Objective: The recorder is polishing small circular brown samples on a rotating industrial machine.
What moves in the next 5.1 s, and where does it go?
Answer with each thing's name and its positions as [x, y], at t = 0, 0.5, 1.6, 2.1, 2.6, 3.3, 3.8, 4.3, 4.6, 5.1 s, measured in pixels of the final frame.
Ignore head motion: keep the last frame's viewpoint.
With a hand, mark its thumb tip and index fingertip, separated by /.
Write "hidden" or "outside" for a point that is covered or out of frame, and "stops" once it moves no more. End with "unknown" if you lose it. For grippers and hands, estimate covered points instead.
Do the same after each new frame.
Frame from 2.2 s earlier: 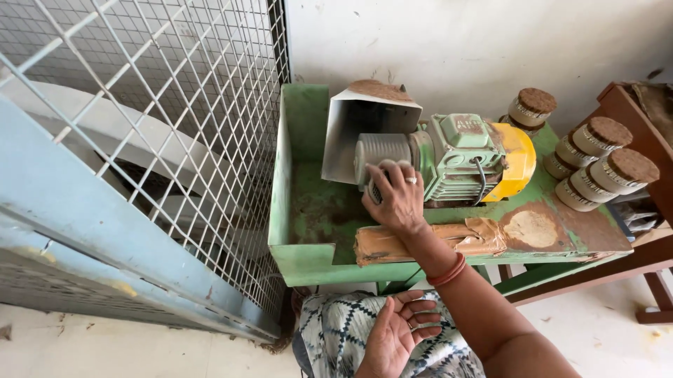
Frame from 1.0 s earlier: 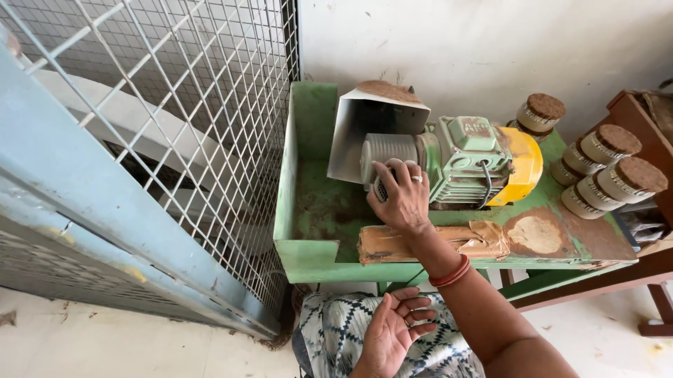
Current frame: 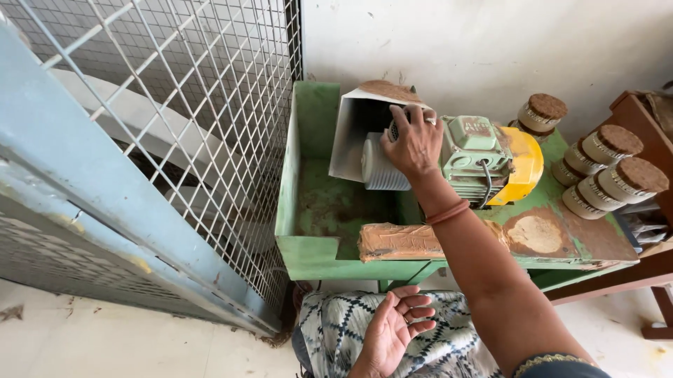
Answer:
round brown sample in ribbed cup: [404, 124] [389, 122] [375, 172] [383, 183] [381, 172] [384, 174] [372, 163] [380, 136] [387, 169] [384, 177]
right hand: [385, 136]/[392, 110] [370, 129]/[378, 103] [359, 176]/[361, 147] [369, 184]/[364, 159] [365, 177]/[367, 151] [366, 174]/[367, 148] [356, 167]/[359, 139] [363, 145]/[367, 117] [368, 168]/[372, 143] [367, 179]/[370, 151]

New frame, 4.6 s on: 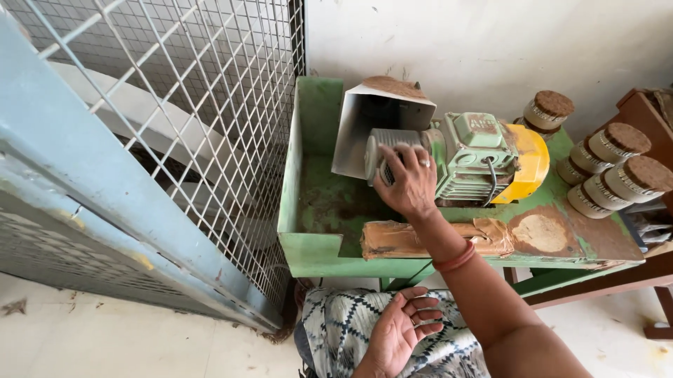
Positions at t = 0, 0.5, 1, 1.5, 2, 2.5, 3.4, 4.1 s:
round brown sample in ribbed cup: [395, 168] [393, 175] [407, 140] [400, 125] [391, 137] [387, 174] [390, 146] [414, 301]
right hand: [377, 166]/[381, 141] [376, 177]/[379, 149] [388, 146]/[394, 118] [382, 138]/[388, 109] [373, 144]/[376, 117] [373, 176]/[371, 149] [376, 153]/[382, 125] [424, 335]/[414, 284]

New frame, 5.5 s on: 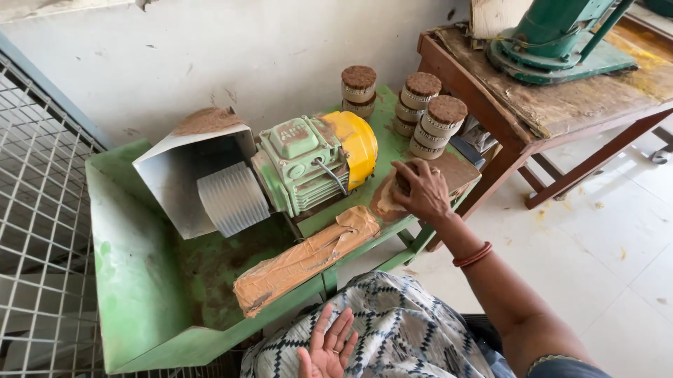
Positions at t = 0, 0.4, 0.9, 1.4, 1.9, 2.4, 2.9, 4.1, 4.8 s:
round brown sample in ribbed cup: [410, 185] [451, 156] stops
round brown sample in ribbed cup: [359, 83] [359, 83] [357, 78] [378, 117] [228, 176] [234, 218] [235, 220] [222, 215] [238, 221]
right hand: [393, 195]/[393, 164] [421, 162]/[441, 140] [341, 90]/[368, 59] [393, 113]/[369, 93] [203, 196]/[187, 171] [204, 238]/[187, 214] [205, 240]/[194, 215] [195, 236]/[181, 211] [206, 241]/[189, 216]

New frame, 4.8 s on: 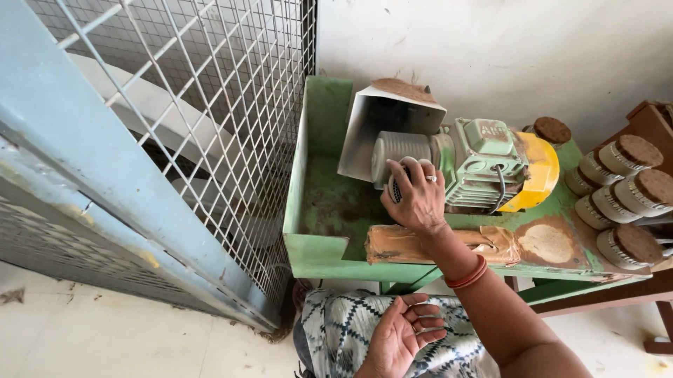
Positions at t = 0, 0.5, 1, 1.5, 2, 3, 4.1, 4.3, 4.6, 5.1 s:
round brown sample in ribbed cup: [405, 185] [400, 173] [417, 136] [407, 132] [402, 142] [400, 178] [398, 140] [398, 177] [412, 127] [410, 145]
right hand: [385, 185]/[390, 158] [382, 179]/[385, 151] [398, 144]/[406, 116] [387, 146]/[393, 116] [380, 150]/[384, 121] [381, 182]/[387, 154] [379, 144]/[389, 113] [379, 179]/[384, 150] [394, 135]/[402, 109] [392, 150]/[398, 123]

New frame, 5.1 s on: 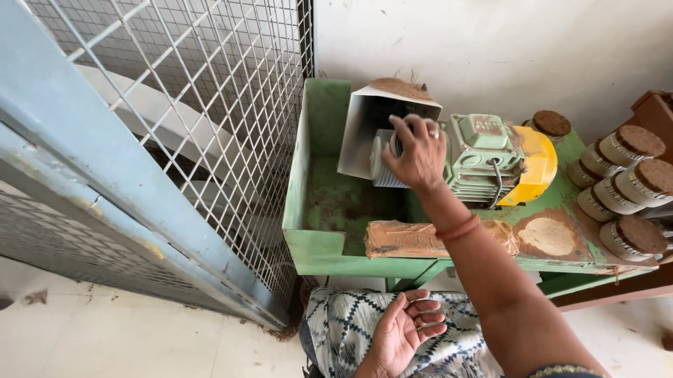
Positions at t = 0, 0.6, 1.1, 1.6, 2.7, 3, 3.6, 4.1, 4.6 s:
round brown sample in ribbed cup: [406, 141] [396, 145] [394, 179] [386, 176] [402, 135] [397, 173] [392, 180] [402, 164] [404, 296]
left hand: [400, 293]/[426, 295] [399, 293]/[425, 293] [397, 294]/[424, 295] [397, 295]/[424, 295] [395, 294]/[421, 294] [396, 295]/[423, 297] [397, 293]/[424, 293] [396, 291]/[422, 292] [378, 289]/[409, 278]
right hand: [387, 146]/[393, 118] [379, 154]/[383, 125] [377, 183]/[376, 156] [368, 181]/[370, 151] [384, 142]/[390, 113] [378, 176]/[380, 149] [374, 185]/[373, 156] [385, 171]/[390, 140] [440, 286]/[411, 268]

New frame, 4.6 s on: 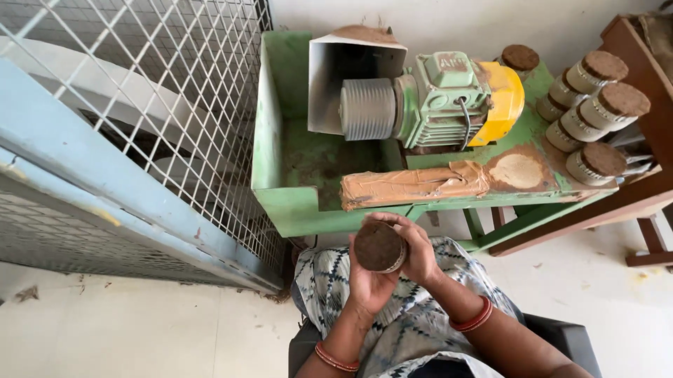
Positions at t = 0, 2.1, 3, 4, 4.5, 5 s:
round brown sample in ribbed cup: [380, 247] [619, 160] stops
round brown sample in ribbed cup: [517, 62] [517, 62] [552, 73] [373, 114] [369, 133] [363, 100]
right hand: [404, 228]/[377, 216] [560, 96]/[591, 67] [603, 53]/[576, 31] [350, 115]/[352, 87] [344, 133]/[343, 110] [340, 106]/[340, 81]

